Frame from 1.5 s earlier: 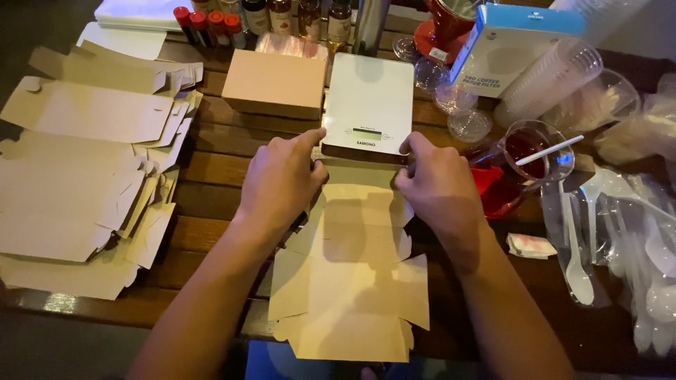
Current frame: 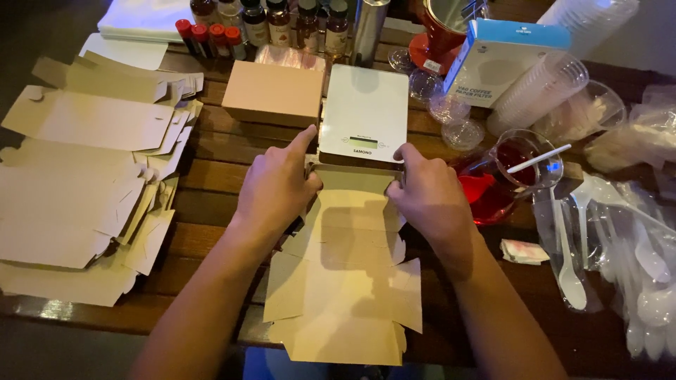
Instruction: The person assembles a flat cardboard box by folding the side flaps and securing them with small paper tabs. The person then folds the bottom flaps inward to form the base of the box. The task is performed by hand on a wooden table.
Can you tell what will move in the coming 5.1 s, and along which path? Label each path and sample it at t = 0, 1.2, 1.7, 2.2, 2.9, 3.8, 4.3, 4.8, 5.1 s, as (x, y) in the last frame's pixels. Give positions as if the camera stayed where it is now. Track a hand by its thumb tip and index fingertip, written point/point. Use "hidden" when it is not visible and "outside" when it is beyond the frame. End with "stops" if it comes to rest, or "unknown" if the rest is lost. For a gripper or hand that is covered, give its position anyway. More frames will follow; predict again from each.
left hand: (311, 181)/(311, 134) (313, 169)/(308, 122) (311, 166)/(316, 115) (313, 176)/(307, 120) (310, 176)/(304, 121) (314, 175)/(308, 121) (310, 177)/(310, 131) (311, 173)/(310, 128) (314, 175)/(309, 125)
right hand: (398, 184)/(397, 163) (400, 174)/(397, 158) (398, 174)/(386, 159) (399, 179)/(399, 147) stops

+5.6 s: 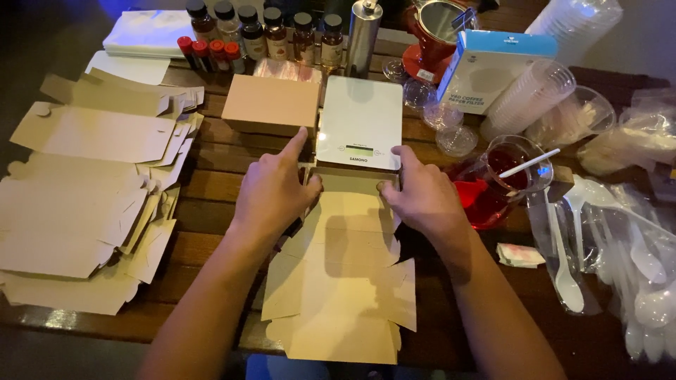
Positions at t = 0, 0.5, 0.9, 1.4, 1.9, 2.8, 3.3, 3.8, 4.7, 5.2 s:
left hand: (314, 184)/(306, 136) (308, 177)/(307, 129) (308, 177)/(307, 124) (307, 172)/(305, 123) (308, 173)/(303, 120) (317, 168)/(319, 160) (317, 165)/(317, 160) (320, 167)/(317, 161) (308, 174)/(316, 152) (307, 181)/(311, 147)
right hand: (387, 186)/(392, 155) (395, 182)/(393, 154) (395, 182)/(391, 153) (395, 181)/(391, 153) (397, 178)/(391, 154) (392, 177)/(390, 174) (391, 176)/(389, 176) (388, 177)/(389, 177) (395, 180)/(389, 164) (397, 177)/(393, 161)

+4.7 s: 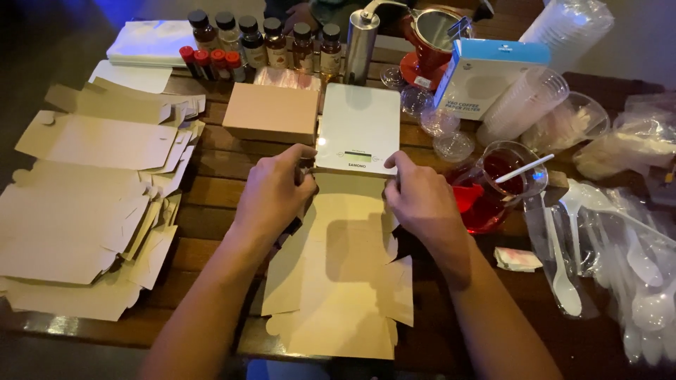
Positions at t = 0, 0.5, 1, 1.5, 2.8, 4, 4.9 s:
left hand: (307, 181)/(315, 159) (306, 187)/(310, 154) (307, 196)/(304, 146) (303, 188)/(304, 143) (313, 186)/(303, 128) (310, 186)/(310, 134) (328, 170)/(305, 125)

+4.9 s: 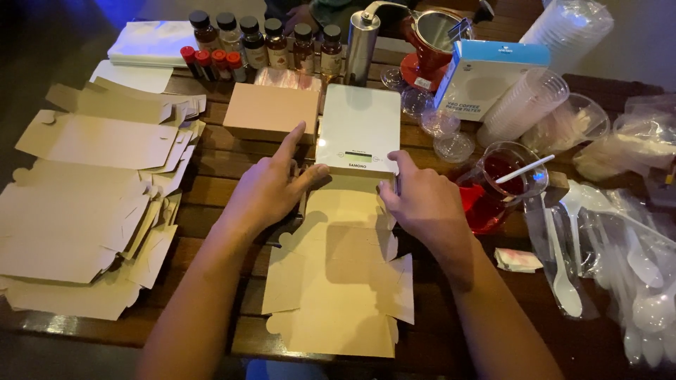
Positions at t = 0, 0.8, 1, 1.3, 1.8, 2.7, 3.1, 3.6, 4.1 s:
left hand: (329, 170)/(306, 125) (307, 145)/(303, 123) (276, 217)/(262, 185) (289, 266)/(270, 229) (292, 268)/(254, 225) (307, 241)/(275, 197) (334, 268)/(319, 220) (324, 246)/(298, 206) (321, 299)/(272, 222)
right hand: (386, 183)/(392, 161) (396, 178)/(391, 161) (415, 234)/(419, 220) (416, 255)/(410, 248) (396, 272)/(398, 247) (395, 269)/(393, 247) (390, 272)/(389, 243) (415, 230)/(415, 217) (383, 208)/(405, 194)

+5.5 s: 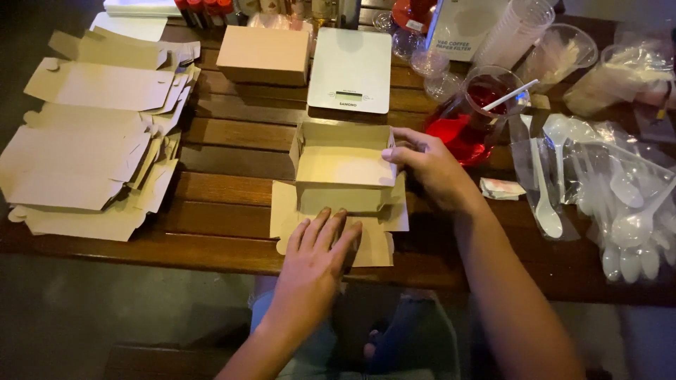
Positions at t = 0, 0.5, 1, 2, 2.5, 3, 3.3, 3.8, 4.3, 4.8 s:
tan cardboard box blank: (340, 193) (341, 191) (342, 186) stops
left hand: (327, 264)/(359, 222) (367, 242)/(374, 208) (406, 225)/(375, 205) (378, 219)/(368, 197) (381, 225)/(377, 185) (375, 231)/(373, 185) (376, 231)/(370, 181) (383, 228)/(370, 177) (374, 221)/(359, 169) (366, 219)/(348, 164)
right hand: (386, 157)/(377, 133) (386, 143)/(383, 128) (377, 194)/(387, 121) (390, 165)/(391, 131) (382, 167)/(392, 135) (389, 162)/(394, 135) (384, 168)/(396, 132) (395, 176)/(405, 124) (391, 197)/(399, 128) (381, 196)/(408, 125)

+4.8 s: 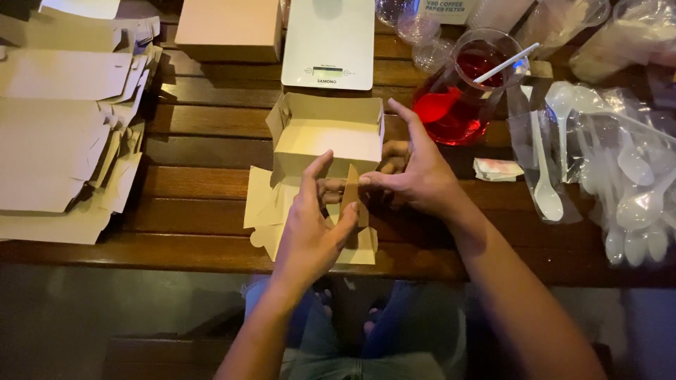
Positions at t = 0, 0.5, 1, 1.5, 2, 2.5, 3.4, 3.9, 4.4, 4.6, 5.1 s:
left hand: (346, 211)/(324, 152) (351, 211)/(318, 149) (354, 213)/(307, 146) (357, 212)/(307, 145) (355, 210)/(305, 146) (351, 208)/(305, 147) (368, 211)/(329, 142) (383, 223)/(343, 147) (385, 224)/(349, 150) (384, 225)/(360, 159) (390, 227)/(379, 174)
right hand: (364, 183)/(392, 103) (364, 183)/(396, 105) (372, 182)/(388, 106) (369, 180)/(384, 103) (371, 185)/(381, 106) (369, 182)/(380, 107) (378, 179)/(375, 109) (377, 177)/(377, 112) (380, 187)/(379, 110) (382, 181)/(381, 109) (385, 175)/(381, 113)

